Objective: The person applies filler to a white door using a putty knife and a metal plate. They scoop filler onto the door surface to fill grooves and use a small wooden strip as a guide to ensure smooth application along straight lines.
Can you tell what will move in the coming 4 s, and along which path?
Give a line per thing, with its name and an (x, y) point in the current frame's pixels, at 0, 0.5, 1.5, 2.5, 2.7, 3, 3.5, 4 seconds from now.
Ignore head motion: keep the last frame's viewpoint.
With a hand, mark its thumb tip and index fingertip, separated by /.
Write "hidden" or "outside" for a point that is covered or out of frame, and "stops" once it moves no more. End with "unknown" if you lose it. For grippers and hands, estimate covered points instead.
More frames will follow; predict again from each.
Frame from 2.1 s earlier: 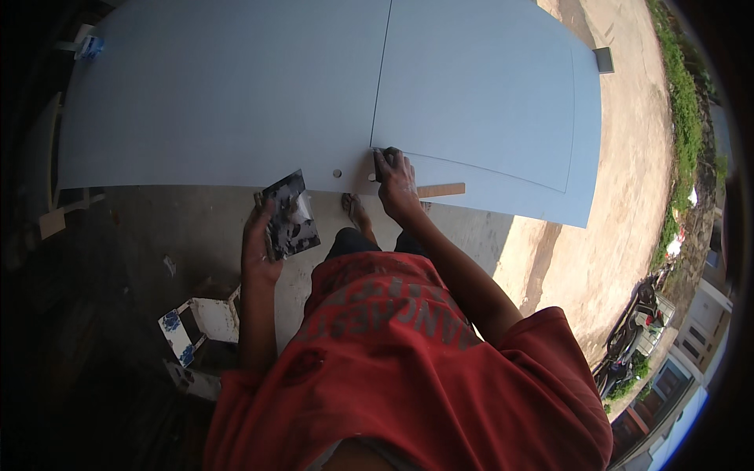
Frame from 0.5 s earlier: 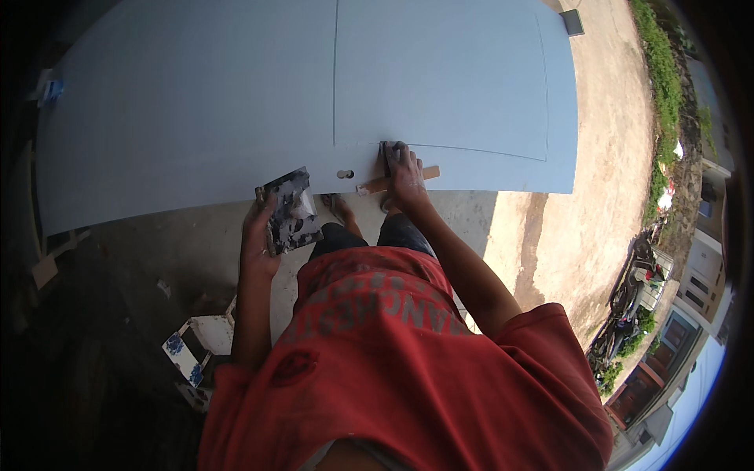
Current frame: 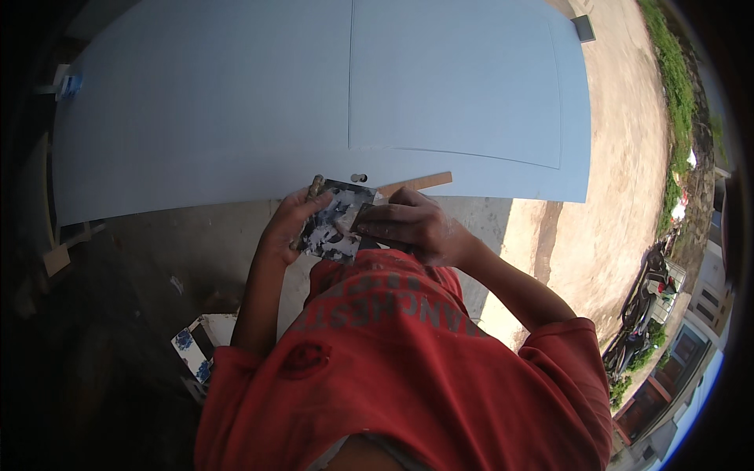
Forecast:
metal plate with filler: (335, 220) (324, 212) (335, 212) (340, 219) (342, 217) (338, 212) (344, 213) (361, 218)
small dark putty knife: (365, 227) (418, 165) (442, 158) (447, 130) (417, 128) (370, 145) (461, 155) (471, 155)
left hand: (329, 192)/(336, 194) (313, 189)/(318, 185) (324, 189)/(328, 187) (322, 203)/(328, 199) (322, 201)/(328, 195) (323, 194)/(328, 189) (330, 193)/(336, 189) (349, 198)/(352, 193)
right hand: (389, 253)/(364, 229) (429, 180)/(418, 152) (450, 174)/(443, 149) (446, 137)/(451, 145) (415, 140)/(418, 142) (373, 157)/(368, 149) (468, 167)/(460, 144) (476, 168)/(469, 148)

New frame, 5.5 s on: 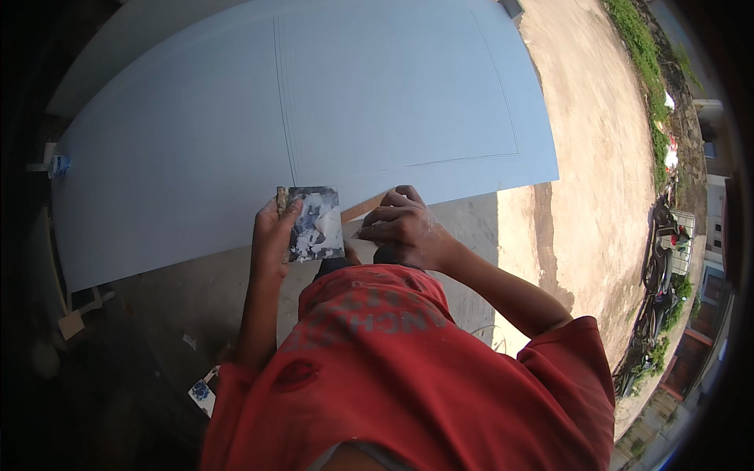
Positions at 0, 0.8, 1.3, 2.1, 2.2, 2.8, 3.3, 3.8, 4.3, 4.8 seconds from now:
metal plate with filler: (315, 224) (308, 227) (307, 231) (310, 212) (312, 209) (338, 189) (314, 200) (334, 207) (347, 207) (350, 209)
small dark putty knife: (364, 231) (423, 165) (441, 163) (392, 169) (389, 170) (362, 212) (444, 167) (451, 169) (462, 162) (479, 149)
left hand: (298, 198)/(303, 198) (293, 208)/(295, 205) (294, 211)/(297, 208) (299, 192)/(305, 190) (302, 187)/(307, 186) (323, 158)/(326, 160) (295, 182)/(297, 177) (317, 187)/(316, 182) (333, 186)/(332, 183) (335, 189)/(333, 183)
right hand: (388, 239)/(366, 224) (433, 177)/(422, 155) (450, 179)/(440, 155) (394, 178)/(394, 175) (394, 177)/(392, 172) (386, 219)/(368, 203) (452, 182)/(443, 160) (458, 185)/(449, 163) (469, 178)/(461, 153) (481, 160)/(479, 155)

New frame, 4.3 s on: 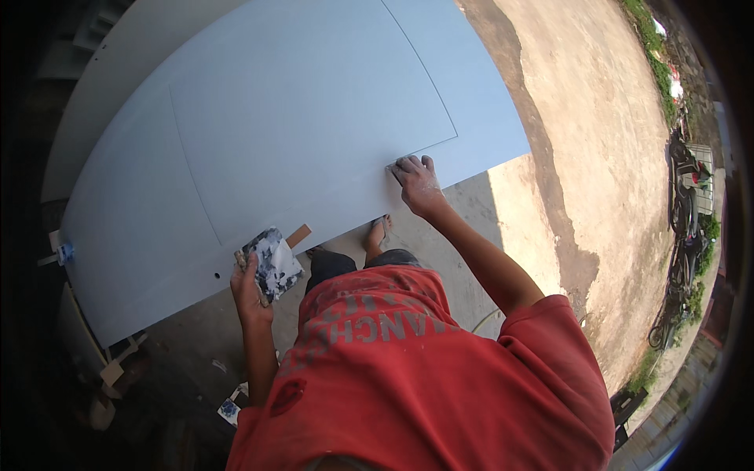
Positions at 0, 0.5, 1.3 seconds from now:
metal plate with filler: (272, 265) (277, 265) (273, 239)
small dark putty knife: (397, 173) (416, 152) (294, 258)
left hand: (252, 253)/(255, 246) (257, 253)/(259, 244) (253, 225)/(261, 226)
right hand: (409, 188)/(394, 163) (420, 165)/(418, 158) (304, 261)/(281, 244)

